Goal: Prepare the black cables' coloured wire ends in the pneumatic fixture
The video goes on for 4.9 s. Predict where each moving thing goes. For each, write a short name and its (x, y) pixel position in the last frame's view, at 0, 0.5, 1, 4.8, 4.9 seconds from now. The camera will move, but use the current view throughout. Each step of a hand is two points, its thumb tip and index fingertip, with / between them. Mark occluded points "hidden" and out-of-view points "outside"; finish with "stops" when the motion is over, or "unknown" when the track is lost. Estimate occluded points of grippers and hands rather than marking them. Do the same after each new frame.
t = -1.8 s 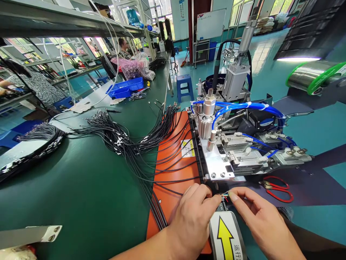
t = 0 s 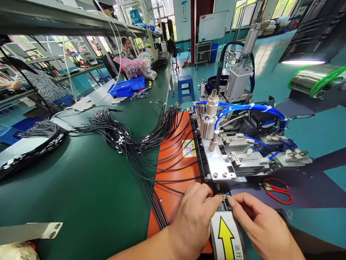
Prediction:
black cable with coloured wire ends: (224, 196) (224, 196) (224, 196) (178, 179) (178, 179)
left hand: (216, 205)/(224, 199) (215, 204)/(224, 199) (216, 204)/(222, 200) (217, 204)/(219, 213) (216, 204)/(219, 212)
right hand: (229, 201)/(228, 208) (232, 197)/(232, 203) (227, 193)/(226, 199) unknown

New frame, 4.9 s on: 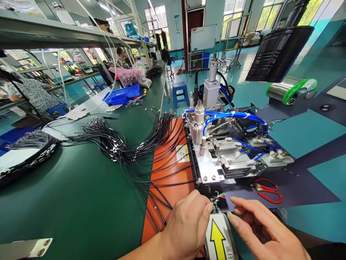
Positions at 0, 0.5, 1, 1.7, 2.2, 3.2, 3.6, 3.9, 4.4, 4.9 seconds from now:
black cable with coloured wire ends: (215, 200) (216, 208) (221, 216) (228, 234) (224, 227) (230, 238) (222, 220) (220, 214) (220, 214) (223, 218)
left hand: (207, 207)/(210, 215) (212, 215)/(212, 221) (213, 217)/(213, 224) (224, 234)/(220, 237) (218, 222)/(224, 233) (221, 233)/(228, 244) (220, 227)/(217, 231) (215, 222)/(214, 226) (216, 223)/(214, 227) (218, 225)/(217, 229)
right hand: (235, 219)/(231, 202) (227, 207)/(223, 213) (232, 212)/(226, 220) (233, 228)/(242, 244) (247, 229)/(242, 214) (238, 233)/(247, 254) (250, 222)/(247, 208) (239, 223)/(233, 210) (232, 219)/(225, 216) (230, 220)/(224, 226)

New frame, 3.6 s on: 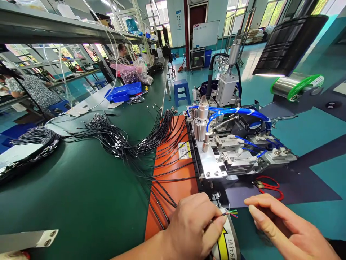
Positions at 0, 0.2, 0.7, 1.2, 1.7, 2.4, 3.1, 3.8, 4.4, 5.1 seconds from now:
black cable with coloured wire ends: (225, 214) (222, 208) (223, 209) (226, 212) (229, 221) (228, 221) (229, 229) (223, 210) (222, 208) (219, 201)
left hand: (223, 221)/(220, 225) (218, 216)/(217, 220) (219, 217)/(217, 221) (221, 219)/(220, 223) (222, 222)/(224, 228) (222, 221)/(224, 227) (224, 236)/(225, 239) (218, 215)/(219, 220) (218, 214)/(218, 219) (210, 208)/(220, 205)
right hand: (252, 217)/(249, 204) (242, 218)/(235, 205) (235, 214)/(228, 211) (233, 215)/(226, 220) (232, 219)/(237, 239) (235, 225)/(241, 244) (232, 236)/(243, 247) (238, 211)/(231, 206) (231, 207)/(230, 217) (227, 196)/(224, 202)

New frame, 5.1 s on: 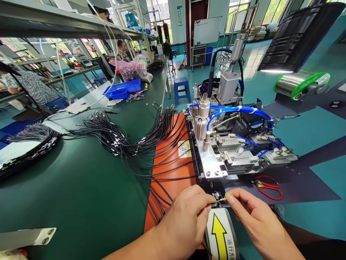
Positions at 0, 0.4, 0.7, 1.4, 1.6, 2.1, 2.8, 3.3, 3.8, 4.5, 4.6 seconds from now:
black cable with coloured wire ends: (218, 201) (215, 195) stops
left hand: (209, 208)/(219, 205) (205, 201)/(215, 199) (204, 201)/(215, 200) (202, 202)/(214, 199) (203, 202)/(214, 199) (204, 202)/(213, 201) stops
right hand: (227, 196)/(223, 202) (222, 191)/(217, 194) (222, 191)/(217, 193) (222, 193)/(218, 194) (222, 193)/(217, 194) (221, 191)/(219, 195) (223, 200)/(222, 203) (226, 197)/(225, 200) (221, 194)/(218, 194) (220, 188)/(222, 197) (221, 187)/(221, 198)

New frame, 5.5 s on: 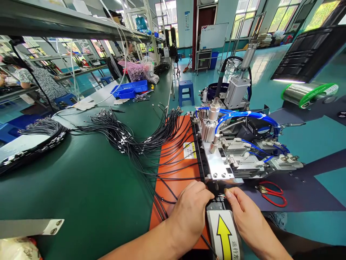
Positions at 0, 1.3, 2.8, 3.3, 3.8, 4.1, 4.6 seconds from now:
black cable with coloured wire ends: (219, 196) (183, 189) stops
black cable with coloured wire ends: hidden (226, 210) (222, 201) stops
left hand: (210, 199)/(215, 204) (223, 213)/(225, 213) (215, 204)/(215, 212) (215, 204)/(216, 211) (212, 203)/(216, 207) stops
right hand: (225, 190)/(224, 202) (230, 216)/(227, 222) unknown

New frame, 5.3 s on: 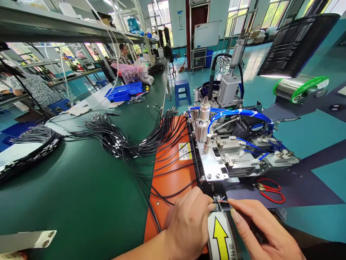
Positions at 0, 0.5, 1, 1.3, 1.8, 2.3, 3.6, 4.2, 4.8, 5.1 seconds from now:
black cable with coloured wire ends: (218, 202) (218, 204) (219, 202) (218, 201) (218, 204) (225, 212) (225, 212) (225, 212) (224, 211) (222, 210)
left hand: (207, 204)/(212, 210) (208, 205)/(212, 211) (208, 204)/(212, 210) (209, 205)/(214, 211) (210, 208)/(214, 213) (219, 217)/(224, 216) (220, 216)/(223, 215) (220, 215)/(223, 215) (221, 216)/(221, 217) (220, 216)/(218, 219)
right hand: (235, 219)/(228, 202) (226, 216)/(223, 213) (230, 212)/(225, 203) (227, 215)/(221, 209) (237, 207)/(233, 197) (228, 205)/(229, 216) (233, 203)/(229, 201) (232, 207)/(226, 202) (232, 211)/(230, 220) (228, 216)/(226, 218)

